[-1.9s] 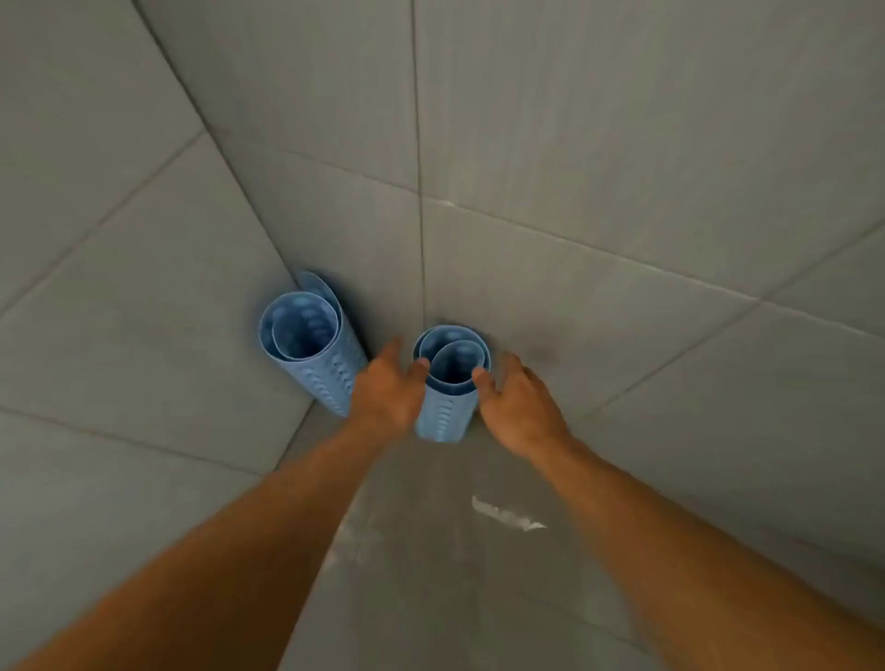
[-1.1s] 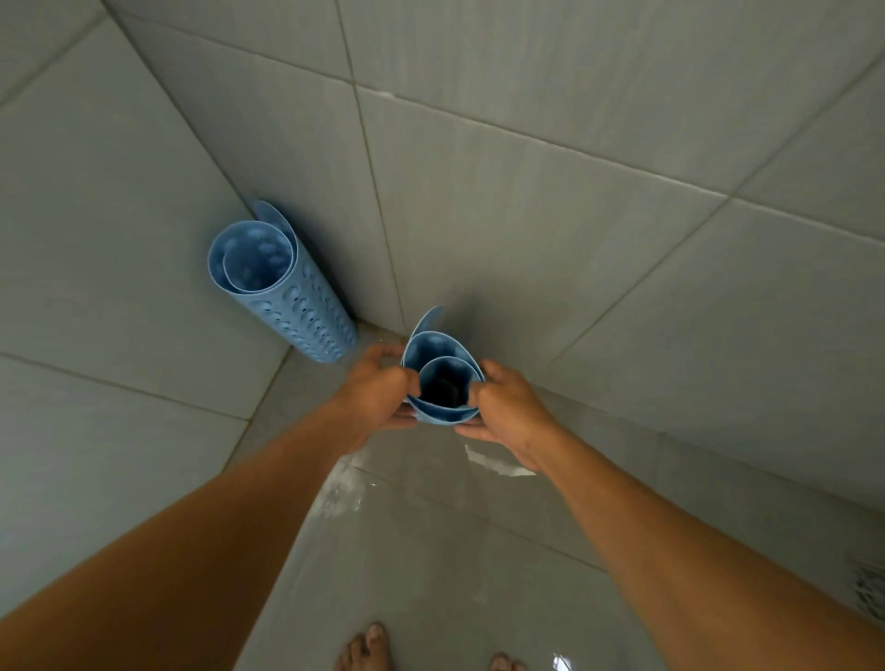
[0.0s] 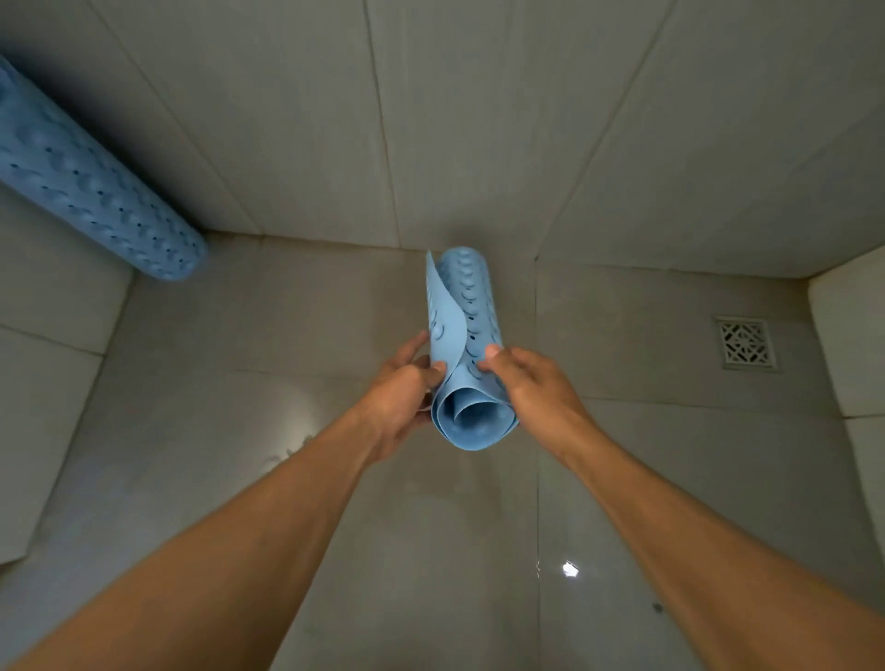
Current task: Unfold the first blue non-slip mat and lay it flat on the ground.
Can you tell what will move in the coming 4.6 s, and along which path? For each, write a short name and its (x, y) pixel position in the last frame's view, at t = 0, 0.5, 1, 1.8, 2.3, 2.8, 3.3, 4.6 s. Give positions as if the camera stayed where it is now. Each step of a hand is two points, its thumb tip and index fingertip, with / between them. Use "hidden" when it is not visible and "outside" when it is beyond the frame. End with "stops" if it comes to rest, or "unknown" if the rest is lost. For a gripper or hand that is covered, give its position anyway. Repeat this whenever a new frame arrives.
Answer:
blue non-slip bath mat: (467, 346) (466, 395) (452, 394) (442, 392) (432, 388) (430, 387) (434, 388) (454, 384)
left hand: (444, 372)/(440, 334) (430, 402)/(450, 417) (404, 435)/(393, 394) (415, 419)/(402, 387) (389, 412)/(376, 381) (387, 413)/(372, 382) (405, 419)/(371, 386) (510, 445)/(494, 407)
right hand: (483, 351)/(475, 374) (469, 445)/(473, 405) (455, 428)/(486, 395) (469, 411)/(494, 373) (450, 418)/(480, 375) (475, 416)/(499, 379) (456, 433)/(520, 392) (554, 445)/(576, 418)

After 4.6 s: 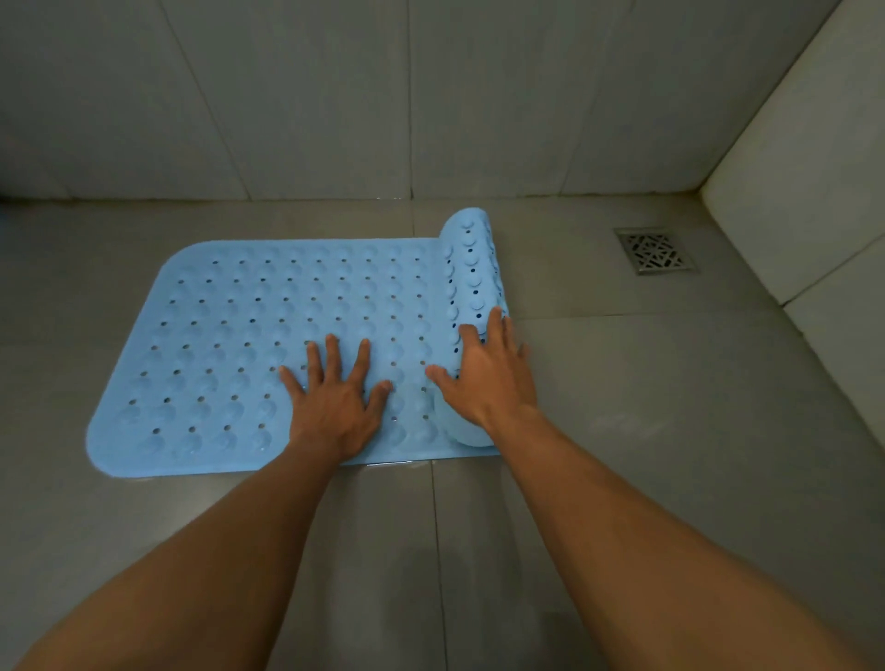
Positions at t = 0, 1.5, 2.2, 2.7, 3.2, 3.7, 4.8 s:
blue non-slip bath mat: (325, 339) (361, 346) (352, 342) (378, 339) stops
left hand: (384, 379)/(360, 338) (480, 371)/(454, 326) (479, 373)/(453, 329) (348, 343)/(327, 303) (124, 256)/(99, 220) (106, 226)/(96, 192) (217, 273)/(217, 249)
right hand: (436, 361)/(464, 328) (534, 376)/(570, 338) (531, 379)/(570, 339) (440, 334)/(464, 295) (216, 240)/(240, 189) (149, 193)/(176, 160) (255, 268)/(269, 242)

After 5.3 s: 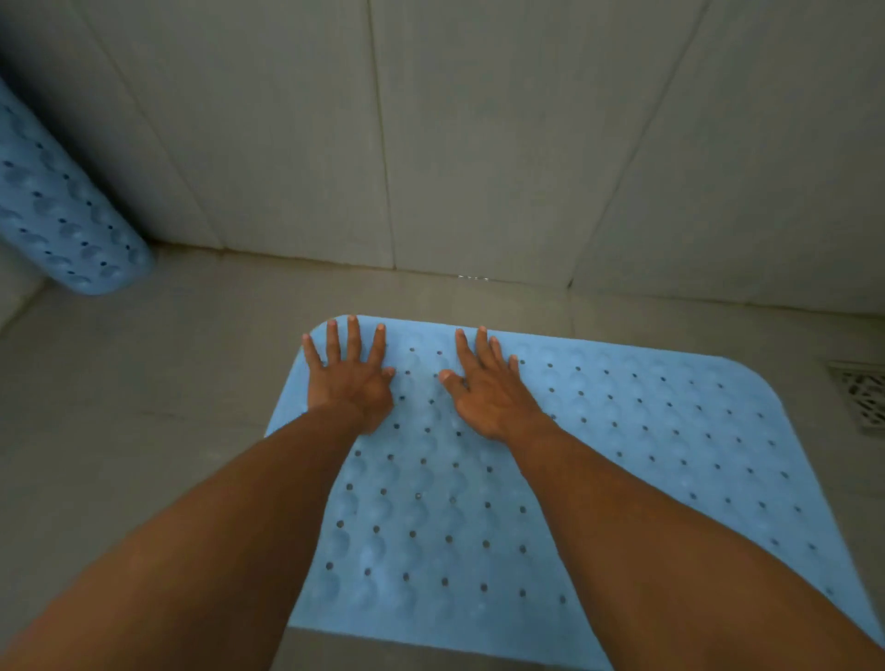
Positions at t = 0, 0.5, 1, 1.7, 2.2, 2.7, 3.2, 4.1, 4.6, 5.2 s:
left hand: (391, 364)/(381, 323) (603, 418)/(579, 370) (602, 419)/(581, 370) (391, 475)/(372, 421) (383, 485)/(365, 430) (415, 478)/(395, 426) (628, 512)/(603, 454) (638, 513)/(607, 452) (569, 481)/(546, 427) (135, 268)/(116, 208)
right hand: (446, 370)/(461, 331) (648, 415)/(667, 380) (651, 415)/(670, 380) (432, 475)/(458, 423) (425, 489)/(441, 438) (488, 488)/(496, 435) (668, 526)/(694, 470) (680, 519)/(705, 469) (637, 499)/(668, 451) (298, 286)/(314, 219)

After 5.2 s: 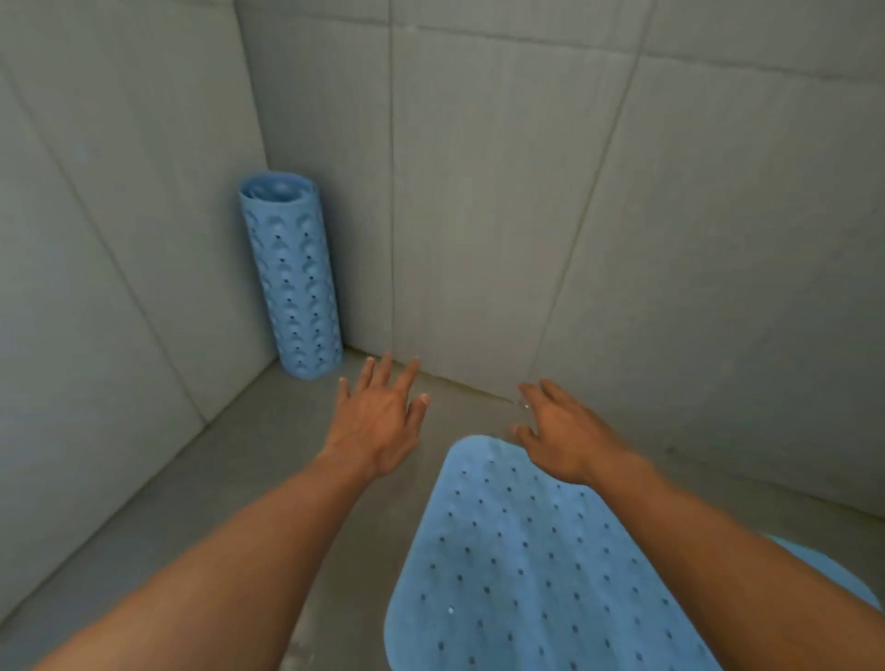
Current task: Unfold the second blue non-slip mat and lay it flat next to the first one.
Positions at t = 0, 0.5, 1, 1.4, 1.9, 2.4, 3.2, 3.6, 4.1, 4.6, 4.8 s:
blue non-slip bath mat: (295, 277) (295, 277) (308, 297) (309, 318) (311, 428) (385, 501) (456, 647) outside outside outside outside
left hand: (423, 393)/(413, 352) (276, 253)/(257, 200) (264, 228)/(260, 210) (248, 254)/(240, 208) (250, 412)/(223, 356) (389, 636)/(377, 517) outside outside outside outside outside
right hand: (514, 423)/(522, 378) (332, 258)/(342, 205) (290, 233)/(294, 211) (287, 255)/(304, 246) (301, 399)/(331, 384) (460, 588)/(514, 558) outside outside outside outside outside

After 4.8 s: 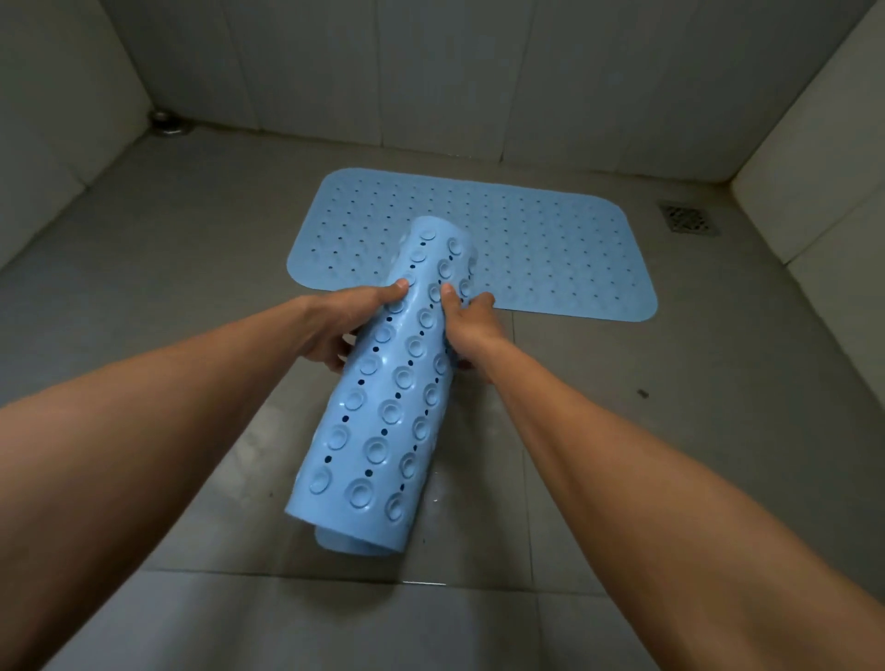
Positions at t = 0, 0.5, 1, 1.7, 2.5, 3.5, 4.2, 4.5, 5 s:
blue non-slip bath mat: (393, 380) (439, 414) (459, 407) (452, 414) (433, 408) (431, 413) (450, 419) stops
left hand: (413, 283)/(402, 330) (436, 353)/(434, 339) (417, 393)/(421, 376) (384, 418)/(378, 383) (423, 415)/(409, 379) (539, 425)/(510, 386) (600, 442)/(567, 395) (614, 441)/(584, 391) (583, 428)/(524, 377)
right hand: (442, 278)/(464, 303) (454, 347)/(483, 339) (518, 377)/(510, 351) (494, 399)/(521, 370) (469, 410)/(537, 368) (619, 447)/(662, 401) (719, 459)/(715, 404) (695, 452)/(711, 420) (669, 462)/(693, 419)

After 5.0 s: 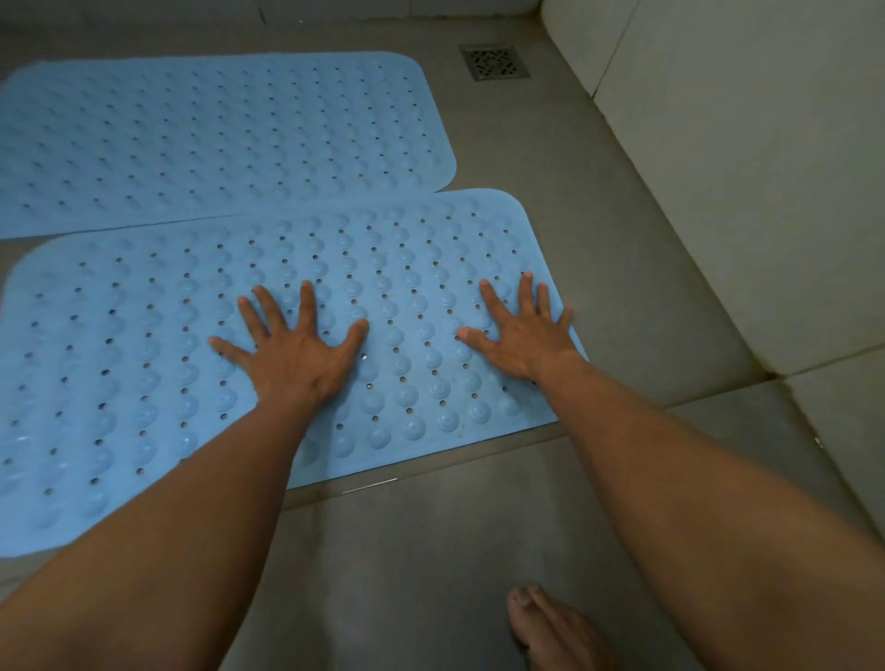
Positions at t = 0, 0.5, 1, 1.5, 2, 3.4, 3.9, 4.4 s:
blue non-slip bath mat: (270, 353) (288, 348) (278, 353) (272, 352) (274, 351) (258, 324) stops
left hand: (363, 322)/(301, 284) (236, 344)/(171, 322) (208, 351)/(144, 325) (202, 349)/(142, 320) (176, 346)/(135, 319) (98, 298)/(50, 264) (110, 278)/(72, 239) (110, 274)/(73, 239)
right hand: (461, 330)/(489, 281) (435, 337)/(465, 288) (413, 340)/(448, 289) (404, 339)/(440, 286) (398, 343)/(435, 285) (169, 298)/(195, 251) (131, 283)/(143, 237) (144, 274)/(150, 234)

